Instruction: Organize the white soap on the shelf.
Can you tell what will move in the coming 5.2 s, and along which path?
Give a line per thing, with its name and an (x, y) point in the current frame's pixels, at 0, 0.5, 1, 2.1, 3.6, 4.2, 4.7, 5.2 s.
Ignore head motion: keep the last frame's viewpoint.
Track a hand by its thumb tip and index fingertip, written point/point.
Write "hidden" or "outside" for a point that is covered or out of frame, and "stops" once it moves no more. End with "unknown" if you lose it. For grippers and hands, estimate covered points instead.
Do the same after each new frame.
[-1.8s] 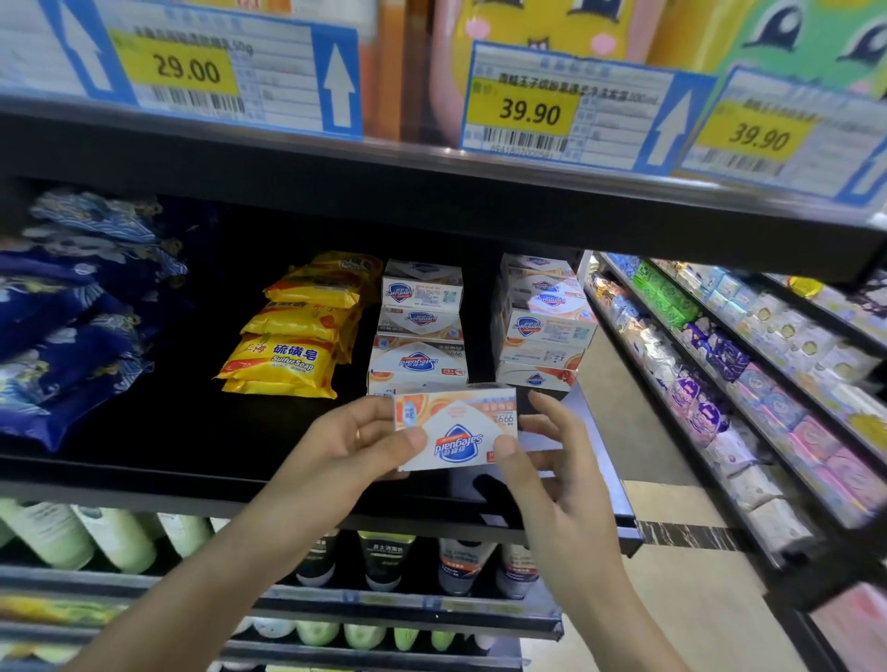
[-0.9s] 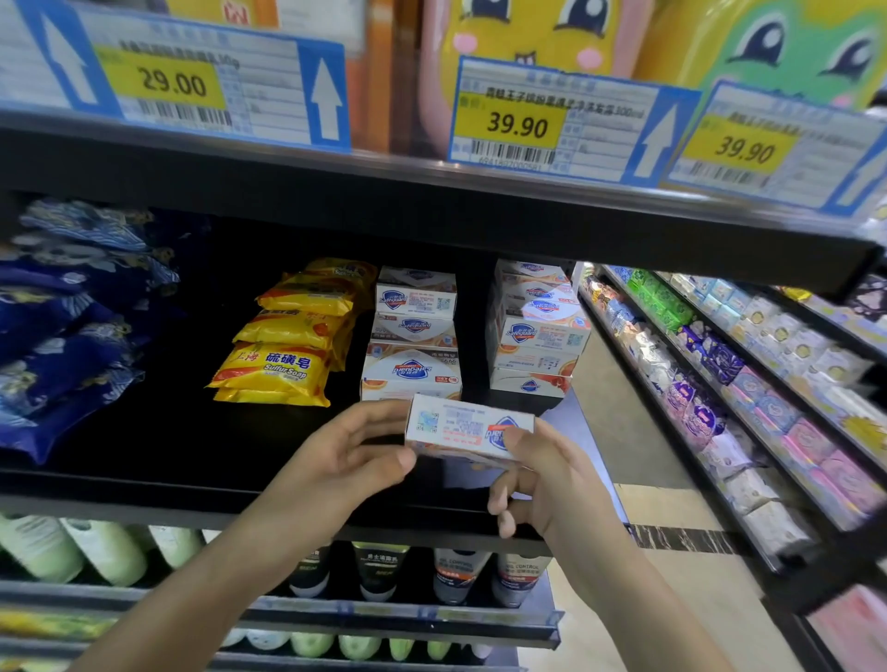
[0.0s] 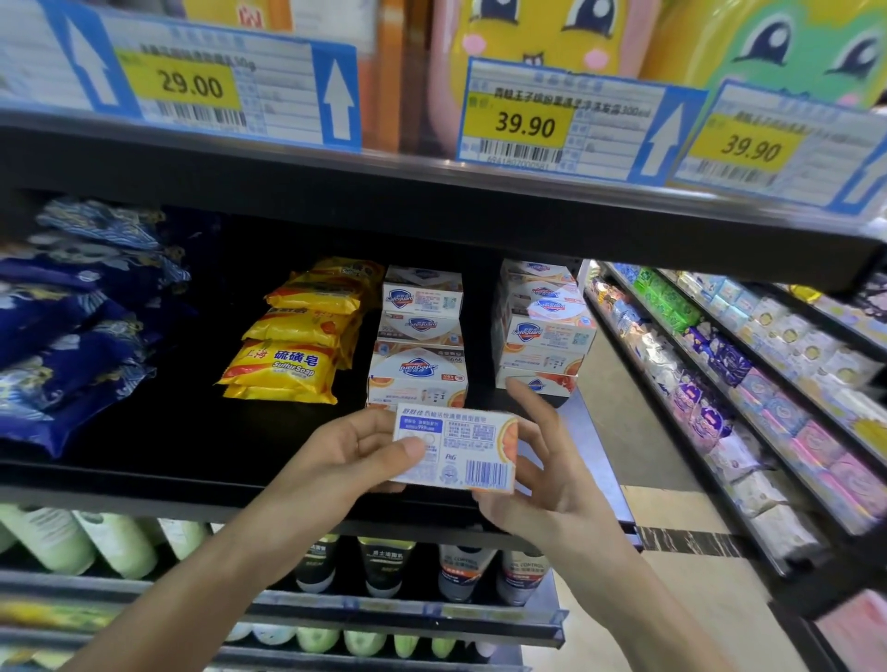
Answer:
white and orange Safeguard soap box: (455, 448) (455, 447) (469, 447) (446, 375) (422, 315) stops
white and orange Safeguard soap box: (549, 321) (549, 321) (549, 321) (549, 321) (549, 321) (549, 321) (545, 322) (509, 402)
left hand: (420, 445)/(432, 426) (424, 475)/(423, 418) (391, 431)/(411, 409) (430, 415)/(406, 327) (404, 400)/(416, 372) (413, 467)/(421, 454) (411, 464)/(420, 451) (417, 409)/(444, 421)
right hand: (481, 499)/(502, 392) (478, 425)/(458, 442) (493, 460)/(493, 413) (518, 480)/(499, 412) (505, 486)/(484, 461) (553, 364)/(565, 318) (556, 353)/(549, 306) (516, 444)/(508, 387)

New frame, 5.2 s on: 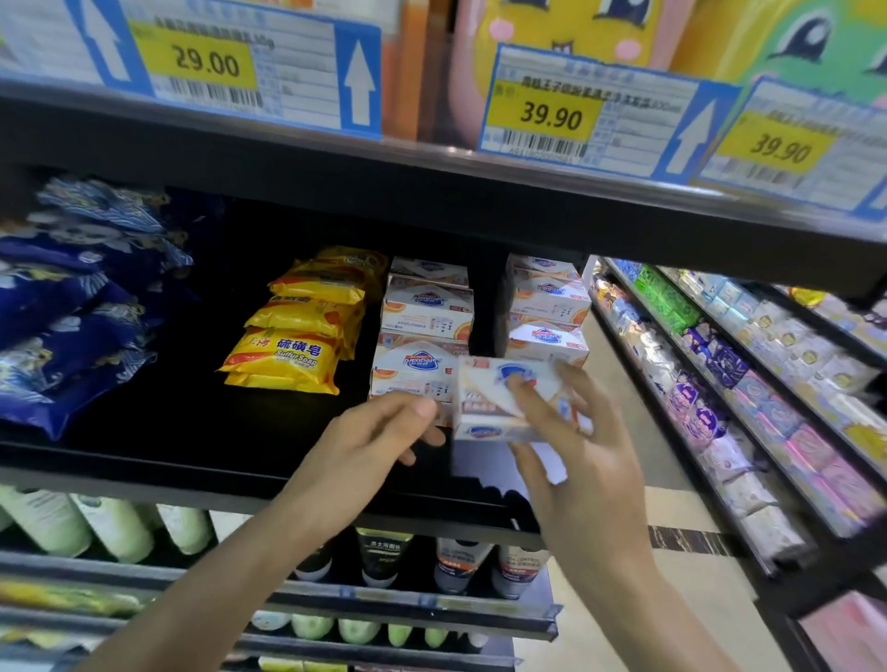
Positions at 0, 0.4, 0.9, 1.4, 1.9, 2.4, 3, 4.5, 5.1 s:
white and orange Safeguard soap box: (516, 399) (472, 428) (460, 420) (461, 432) (440, 409) (457, 428) (468, 431) (456, 430) (446, 342)
left hand: (422, 403)/(448, 416) (436, 434)/(427, 417) (415, 429)/(420, 394) (424, 424)/(435, 404) (407, 431)/(404, 378) (430, 477)/(421, 387) (405, 427)/(413, 403) (422, 468)/(416, 389) (430, 481)/(436, 448)
right hand: (519, 440)/(514, 383) (481, 474)/(521, 377) (489, 444)/(480, 407) (489, 463)/(486, 417) (533, 403)/(496, 391) (492, 433)/(480, 407) (499, 449)/(513, 382) (480, 468)/(497, 388) (470, 358)/(482, 307)

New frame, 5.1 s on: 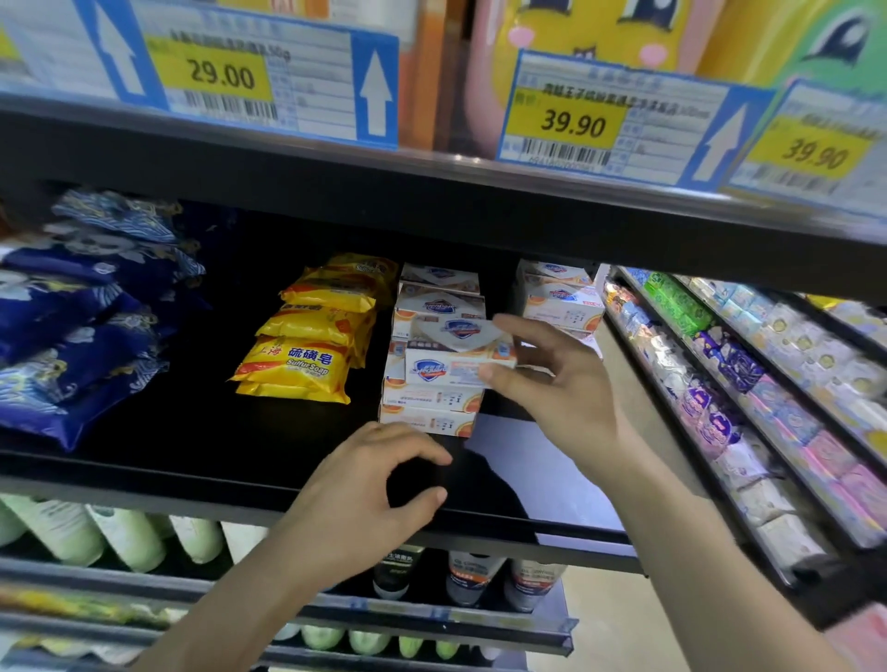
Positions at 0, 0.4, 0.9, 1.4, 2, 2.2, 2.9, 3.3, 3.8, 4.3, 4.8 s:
white and orange Safeguard soap box: (459, 352) (439, 348) stops
white and orange Safeguard soap box: (575, 345) (575, 345) (575, 345) (564, 365) (492, 445) (487, 450) (481, 440) (490, 450) (481, 444) stops
left hand: (443, 493)/(449, 459) (449, 490)/(450, 460) (448, 491)/(449, 463) (442, 467)/(447, 446) (449, 456)/(454, 447) (441, 461)/(449, 436) (437, 448)/(441, 412) (446, 453)/(450, 420) (439, 473)/(426, 408) (424, 500)/(426, 406) (396, 485)/(429, 424)
right hand: (483, 367)/(495, 315) (466, 360)/(481, 320) (558, 379)/(557, 330) (574, 404)/(572, 354) (499, 494)/(502, 428) (533, 484)/(547, 406) (509, 482)/(505, 429) (506, 482)/(510, 437) (533, 440)/(521, 404) (506, 467)/(492, 430) (506, 477)/(514, 424)

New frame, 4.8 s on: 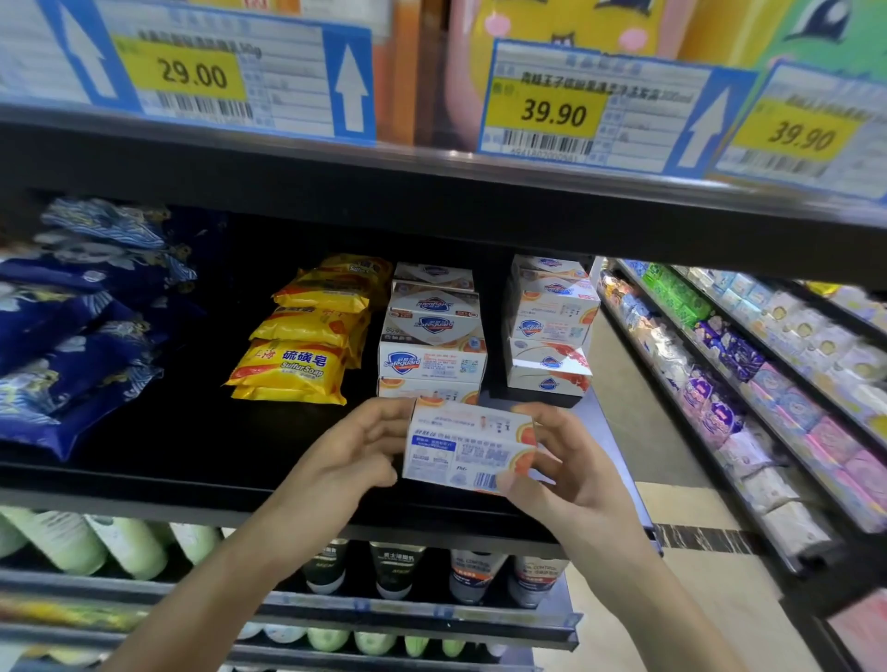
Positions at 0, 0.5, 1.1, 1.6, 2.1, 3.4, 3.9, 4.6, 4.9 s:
white and orange Safeguard soap box: (468, 445) (466, 457) (442, 462) (269, 431) (276, 419) (283, 431) stops
white soap box with red pomegranate print: (547, 367) (547, 367) (547, 367) (547, 367) (547, 367) (528, 424) (506, 450) (486, 450) (475, 435)
left hand: (393, 485)/(425, 424) (441, 460)/(440, 417) (414, 505)/(411, 421) (245, 470)/(260, 390) (271, 454)/(276, 419) (476, 453)/(466, 416) (464, 460)/(449, 403) (453, 463)/(448, 419) (436, 471)/(439, 416)
right hand: (502, 475)/(510, 421) (499, 489)/(507, 451) (554, 499)/(525, 428) (543, 497)/(511, 445) (536, 467)/(513, 431) (540, 470)/(563, 390) (519, 498)/(531, 419) (498, 492)/(510, 409) (535, 450)/(523, 398)

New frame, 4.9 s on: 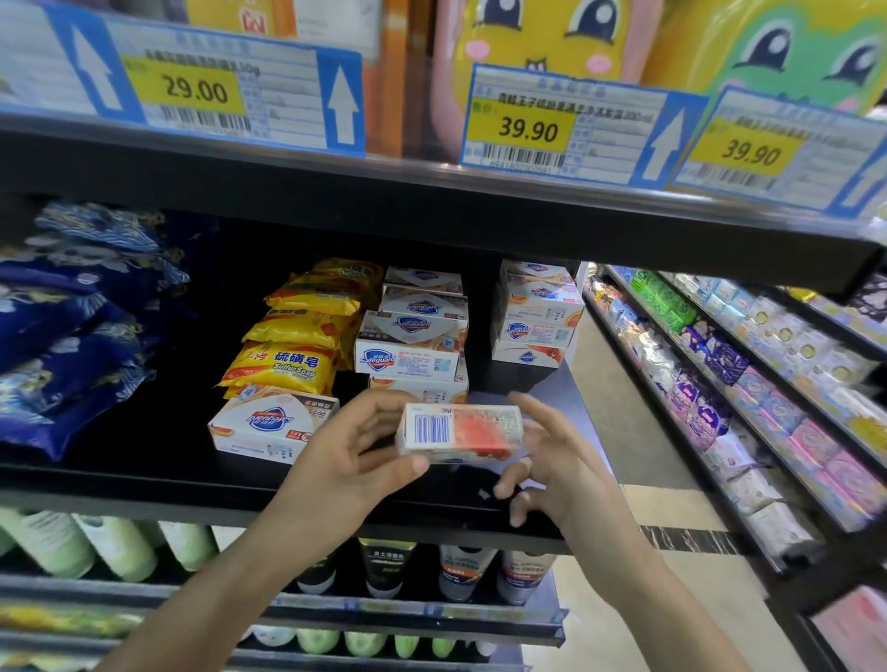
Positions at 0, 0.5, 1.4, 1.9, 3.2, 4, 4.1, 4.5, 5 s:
white soap box with red pomegranate print: (462, 431) (475, 445) (463, 449) (462, 449) (268, 415) (271, 403) stops
left hand: (424, 468)/(427, 413) (417, 477)/(423, 404) (432, 450)/(435, 421) (431, 468)/(426, 412) (252, 464)/(273, 362) (250, 439)/(257, 363) (274, 433)/(277, 371) (465, 471)/(485, 428) (460, 476)/(470, 451)
right hand: (519, 446)/(509, 397) (508, 450)/(502, 406) (494, 503)/(505, 421) (501, 413)/(487, 412) (487, 496)/(483, 431) (485, 484)/(477, 443) (491, 476)/(481, 433) (538, 366)/(540, 343) (541, 324)/(536, 286)

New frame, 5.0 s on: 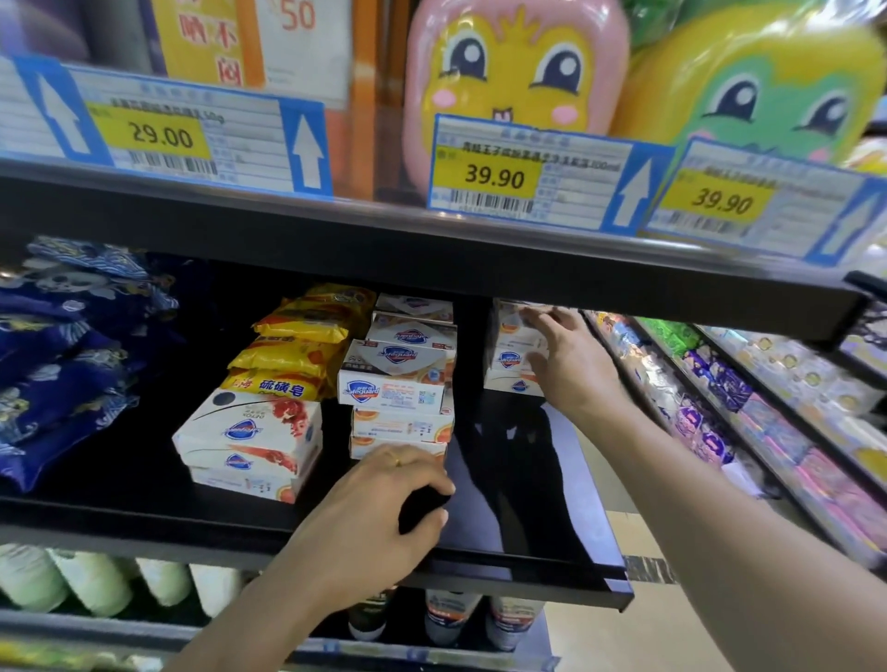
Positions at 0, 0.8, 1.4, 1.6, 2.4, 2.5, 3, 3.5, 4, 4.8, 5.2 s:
white and orange Safeguard soap box: (527, 324) (514, 450) (474, 464) (467, 462) (479, 471) (477, 480) (476, 480) (477, 469) (476, 472) (474, 487) (468, 487)
left hand: (444, 515)/(455, 488) (437, 484)/(443, 440) (430, 465)/(437, 454) (420, 470)/(427, 446) (423, 440)/(446, 464) (438, 460)/(451, 466) (436, 486)/(438, 456) (438, 523)/(435, 430) (430, 522)/(436, 426) (441, 479)/(452, 459) (439, 494)/(445, 452)
right hand: (533, 353)/(528, 315) (521, 497)/(527, 428) (467, 526)/(471, 447) (506, 480)/(532, 413) (510, 507)/(517, 465) (508, 511)/(512, 468) (510, 515)/(513, 445) (521, 457)/(508, 438) (517, 489)/(503, 449) (512, 508)/(511, 473) (505, 527)/(508, 459)

